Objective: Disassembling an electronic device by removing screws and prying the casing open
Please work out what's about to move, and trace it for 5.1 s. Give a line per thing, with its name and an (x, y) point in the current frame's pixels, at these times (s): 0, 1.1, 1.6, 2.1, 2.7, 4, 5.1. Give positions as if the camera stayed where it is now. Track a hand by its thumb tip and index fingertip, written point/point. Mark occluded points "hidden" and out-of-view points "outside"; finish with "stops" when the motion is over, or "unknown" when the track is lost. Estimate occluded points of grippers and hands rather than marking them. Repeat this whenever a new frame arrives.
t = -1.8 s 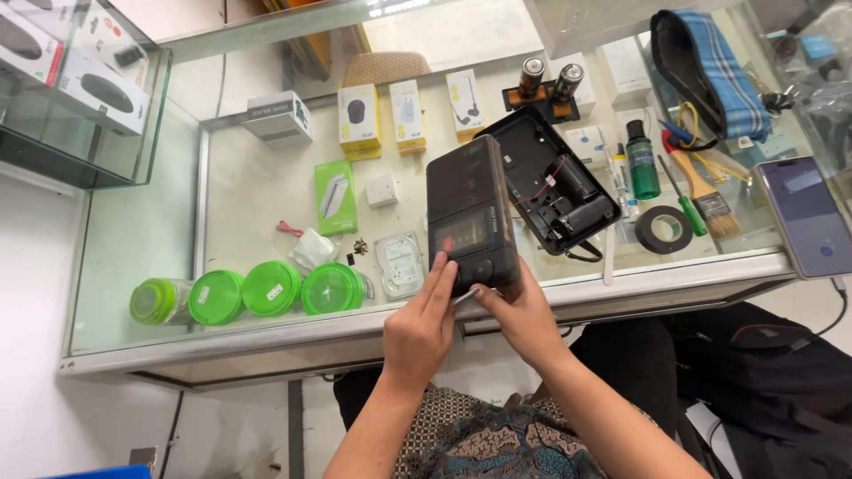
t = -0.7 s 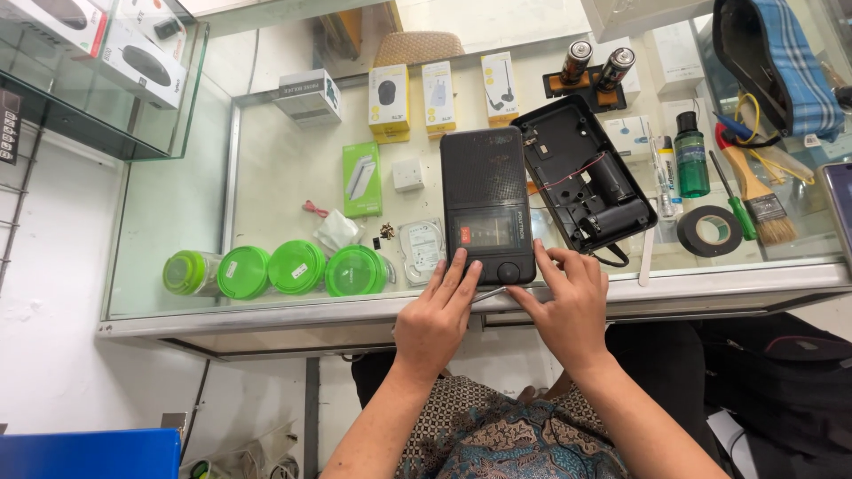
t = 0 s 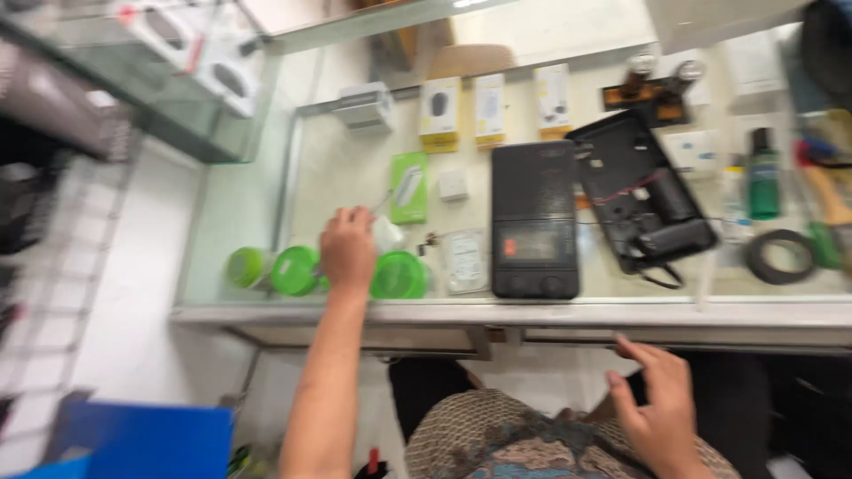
gray-handled screwdriver: (371, 216) (356, 235) stops
flat metal pry tool: (707, 270) (737, 271) (708, 336) (500, 332) (507, 317) (503, 310) (498, 306)
left hand: (372, 220)/(367, 222) (461, 333)/(458, 315) (536, 381)/(556, 379) (499, 347)/(524, 345) (508, 329)/(525, 323) (505, 325)/(503, 316) (501, 315)/(497, 323)
right hand: (614, 376)/(623, 342) (736, 287)/(746, 288) (731, 378)/(737, 389) (556, 321)/(549, 307) (519, 304)/(497, 275) (512, 298)/(500, 281) (512, 295)/(501, 280)

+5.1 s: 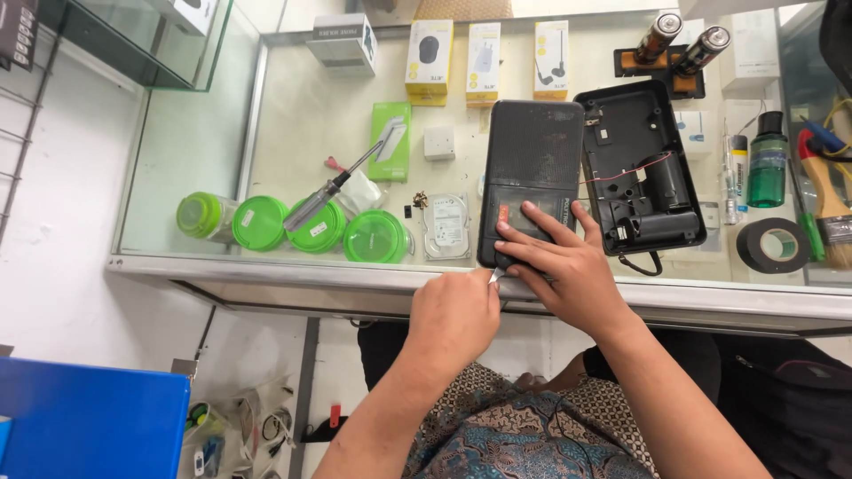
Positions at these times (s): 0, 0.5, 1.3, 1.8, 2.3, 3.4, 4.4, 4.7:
flat metal pry tool: (494, 277) (496, 280) (499, 276) (502, 267) (465, 306) hidden (535, 290) (532, 289)
round black knob: hidden hidden hidden hidden (530, 232) (389, 244) stops
left hand: (493, 286)/(485, 293) (488, 292)/(498, 292) (496, 282)/(513, 292) (499, 277)/(511, 287) (468, 319)/(479, 328) (394, 255)/(380, 234) (530, 308)/(547, 303) (526, 306)/(541, 299)
right hand: (507, 265)/(498, 249) (505, 266)/(501, 247) (505, 263)/(501, 245) (506, 265)/(500, 247) (546, 234)/(541, 233) (545, 355)/(523, 358) (546, 274)/(538, 248) (542, 272)/(533, 251)

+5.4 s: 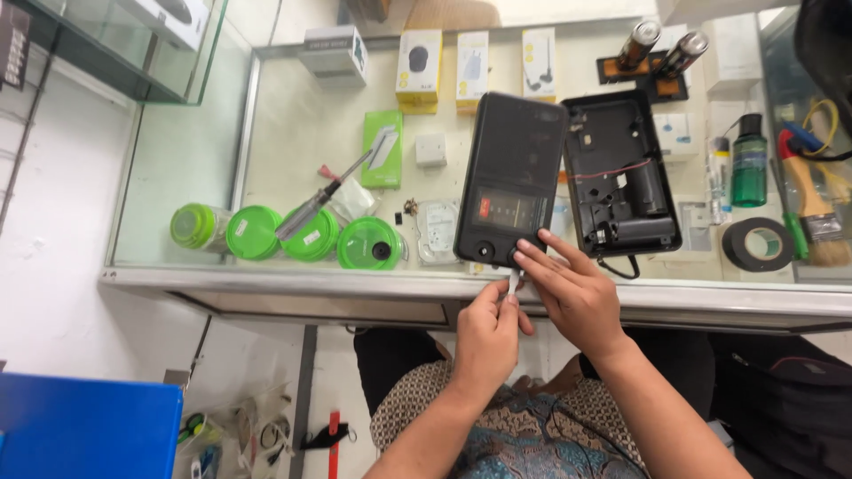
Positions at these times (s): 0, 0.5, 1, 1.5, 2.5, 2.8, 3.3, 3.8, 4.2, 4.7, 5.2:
black radio front casing: (513, 180) (505, 183) (503, 184) (501, 177) (511, 182) (513, 183) (514, 184) (524, 180) (528, 181) stops
flat metal pry tool: (511, 286) (491, 296) (476, 306) (490, 289) (508, 270) (506, 272) (513, 267) (513, 266) stops
round black knob: (520, 261) (520, 261) (504, 246) (508, 220) (525, 245) stops
left hand: (511, 295)/(525, 289) (498, 304)/(504, 300) (481, 316)/(485, 300) (485, 300)/(494, 268) (498, 285)/(520, 239) (499, 283)/(518, 237) (502, 290)/(514, 246) (509, 283)/(522, 239) (508, 279)/(525, 238) (503, 275)/(512, 235) (513, 269)/(496, 275)
right hand: (534, 272)/(516, 256) (540, 276)/(559, 239) (513, 265)/(522, 224) (517, 238)/(532, 197) (528, 261)/(538, 222) (526, 262)/(533, 227) (522, 263)/(527, 235) stops

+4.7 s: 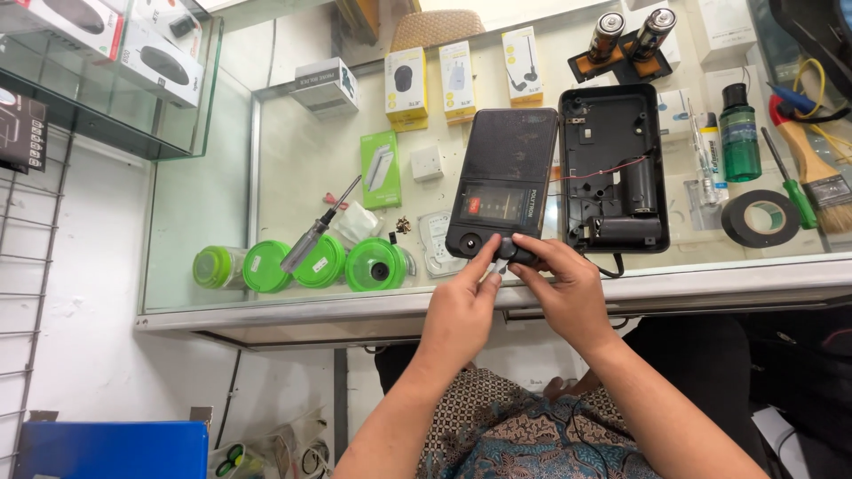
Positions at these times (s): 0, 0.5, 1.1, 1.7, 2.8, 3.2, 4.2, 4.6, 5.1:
black radio front casing: (503, 185) (506, 187) (513, 184) (510, 188) (509, 185) (508, 186) (497, 190) (496, 192) (499, 207)
flat metal pry tool: (499, 269) (496, 267) (495, 267) (477, 307) (484, 252) (464, 249) (416, 243) (432, 258) (446, 282)
round black knob: (506, 249) (503, 250) (503, 251) (502, 250) (675, 203) hidden hidden hidden hidden
left hand: (491, 282)/(496, 242) (502, 275)/(486, 282) (503, 275)/(488, 288) (497, 275)/(508, 294) (485, 260)/(493, 288) (465, 275)/(474, 291) (439, 232)/(431, 215) (452, 252)/(450, 238) (467, 279)/(461, 261)
right hand: (516, 263)/(515, 235) (513, 268)/(512, 240) (514, 269)/(514, 239) (512, 271)/(513, 240) (515, 268)/(516, 235) (503, 291)/(527, 232) (533, 259)/(536, 238) (537, 266)/(541, 235) (536, 282)/(532, 269)

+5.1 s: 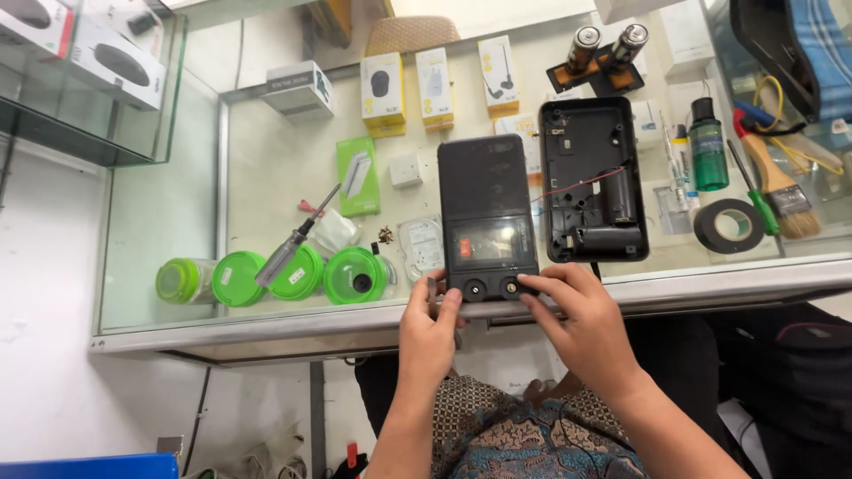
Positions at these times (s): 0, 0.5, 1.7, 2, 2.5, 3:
flat metal pry tool: (433, 294) (438, 294) (438, 296) (437, 297) (434, 304) (400, 244)
left hand: (455, 291)/(448, 271) (457, 294)/(450, 277) (457, 295)/(449, 281) (456, 297)/(448, 282) (455, 298)/(428, 264) (401, 261)/(404, 257)
right hand: (527, 293)/(522, 280) (517, 288)/(519, 285) (513, 292)/(519, 293) (513, 291)/(513, 289) (549, 297)/(546, 271) (548, 300)/(540, 272)

